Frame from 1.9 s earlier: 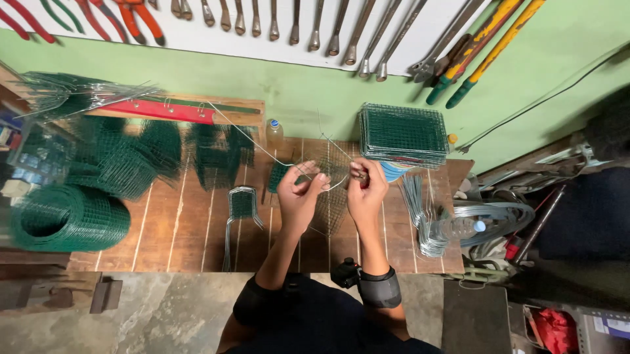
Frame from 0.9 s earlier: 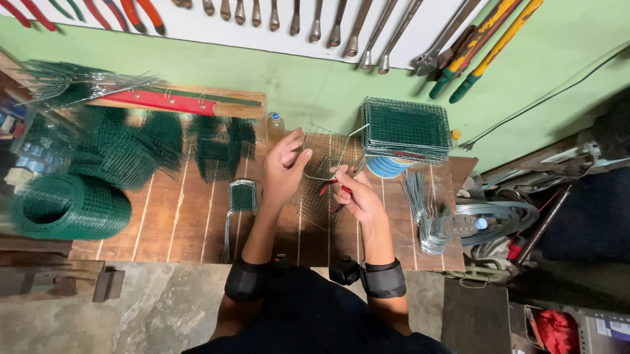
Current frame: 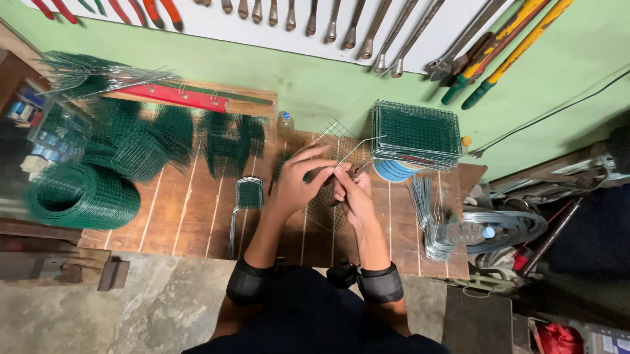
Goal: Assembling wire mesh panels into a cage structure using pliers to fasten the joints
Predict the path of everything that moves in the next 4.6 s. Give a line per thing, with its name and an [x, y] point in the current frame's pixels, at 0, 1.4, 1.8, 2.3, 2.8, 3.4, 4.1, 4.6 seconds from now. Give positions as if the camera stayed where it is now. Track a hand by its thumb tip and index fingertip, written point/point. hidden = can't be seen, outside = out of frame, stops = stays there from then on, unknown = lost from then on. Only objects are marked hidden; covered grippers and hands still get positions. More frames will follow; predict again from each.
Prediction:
bent wire frame with mesh panel: [337, 144] [338, 153] [333, 142] [314, 137] [289, 141] [274, 139] [269, 143] [267, 143]
small red-handled pliers: [351, 178] [342, 184] [333, 182] [314, 178] [309, 171] [281, 175] [271, 180] [269, 178]
left hand: [330, 169]/[333, 159] [325, 171]/[326, 162] [312, 163]/[309, 155] [294, 163]/[286, 151] [275, 164]/[272, 150] [268, 173]/[269, 144] [259, 176]/[261, 146] [257, 175]/[260, 149]
right hand: [338, 169]/[335, 173] [338, 163]/[339, 172] [333, 164]/[328, 170] [314, 161]/[308, 170] [299, 167]/[296, 174] [281, 176]/[284, 181] [268, 181]/[272, 180] [265, 181]/[269, 180]

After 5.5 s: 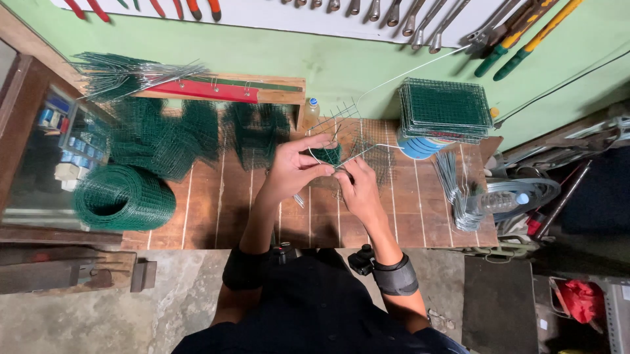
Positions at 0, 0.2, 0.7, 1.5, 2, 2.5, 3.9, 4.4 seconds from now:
bent wire frame with mesh panel: [338, 134] [337, 134] [334, 124] [370, 146] [402, 135] [427, 117] [450, 128] [448, 127]
small red-handled pliers: [341, 169] [340, 169] [350, 166] [399, 144] [435, 128] [480, 118] [441, 165] [441, 169]
left hand: [328, 169]/[329, 134] [328, 171]/[330, 134] [329, 161]/[323, 131] [357, 127]/[356, 117] [375, 139]/[388, 130] [407, 151]/[409, 106] [435, 168]/[421, 116] [435, 168]/[422, 119]
right hand: [337, 171]/[336, 163] [337, 172]/[338, 168] [342, 165]/[347, 161] [385, 146]/[391, 152] [418, 134]/[435, 136] [466, 110]/[461, 104] [428, 157]/[428, 154] [425, 160]/[425, 160]

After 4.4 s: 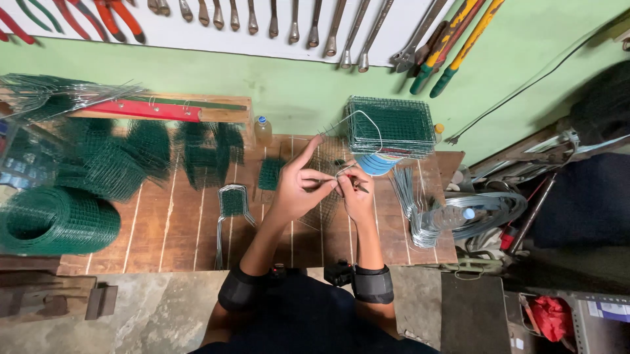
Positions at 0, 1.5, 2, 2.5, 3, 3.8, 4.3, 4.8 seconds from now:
bent wire frame with mesh panel: [351, 143] [344, 140] [325, 142] [289, 129] [280, 134] [269, 138] [268, 141] [267, 146]
small red-handled pliers: [356, 185] [348, 184] [332, 181] [297, 173] [276, 182] [267, 181] [264, 181] [262, 182]
left hand: [332, 184]/[317, 136] [325, 176]/[314, 131] [309, 174]/[301, 141] [273, 169]/[257, 127] [259, 178]/[243, 132] [251, 182]/[230, 133] [250, 184]/[230, 134] [243, 186]/[229, 135]
right hand: [339, 176]/[340, 176] [335, 171]/[333, 170] [317, 170]/[314, 170] [284, 162]/[284, 171] [276, 166]/[275, 164] [265, 178]/[268, 183] [261, 179]/[269, 186] [257, 180]/[264, 185]

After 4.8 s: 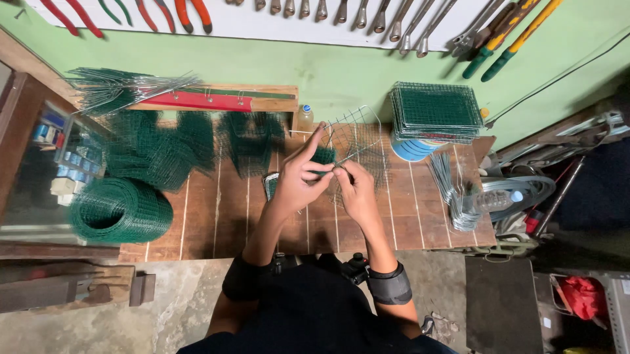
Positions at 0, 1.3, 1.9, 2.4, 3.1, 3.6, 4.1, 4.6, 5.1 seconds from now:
bent wire frame with mesh panel: [351, 135] [337, 107] [349, 130] [344, 132] [346, 121] [350, 123] [358, 131] [361, 131] [359, 137]
small red-handled pliers: [340, 170] [341, 155] [337, 174] [331, 173] [334, 172] [338, 167] [344, 170] [348, 173] [347, 175]
left hand: [330, 175]/[320, 125] [324, 155]/[302, 107] [331, 152]/[335, 136] [326, 157]/[330, 138] [327, 161]/[311, 116] [329, 169]/[311, 119] [335, 172]/[317, 128] [336, 183]/[318, 128] [335, 187]/[318, 132]
right hand: [336, 169]/[341, 174] [339, 161]/[341, 147] [343, 158]/[334, 175] [337, 155]/[328, 174] [337, 162]/[329, 175] [337, 167]/[332, 172] [345, 171]/[345, 172] [343, 173]/[347, 176] [346, 178]/[347, 179]

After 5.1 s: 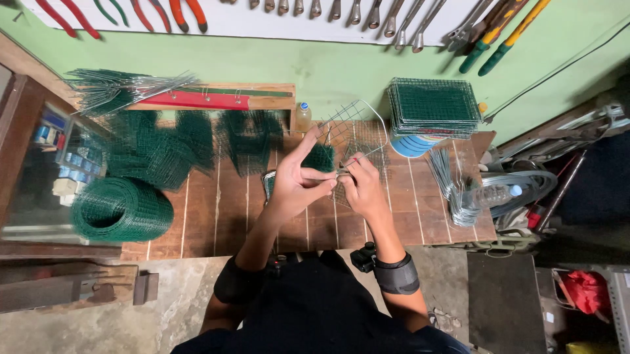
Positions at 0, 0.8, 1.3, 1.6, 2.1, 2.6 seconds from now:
bent wire frame with mesh panel: [354, 133] [355, 146] [327, 140] [330, 144] [320, 150] [353, 129]
small red-handled pliers: [344, 172] [343, 180] [351, 177] [368, 160] [360, 162] [383, 163]
left hand: [331, 183]/[313, 129] [324, 189]/[325, 135] [319, 174]/[305, 124] [319, 173]/[305, 131] [313, 151]/[276, 123] [334, 140]/[321, 124]
right hand: [342, 175]/[344, 176] [337, 182]/[343, 181] [349, 175]/[345, 173] [358, 155]/[356, 150] [346, 156]/[346, 150] [384, 145]/[382, 134]

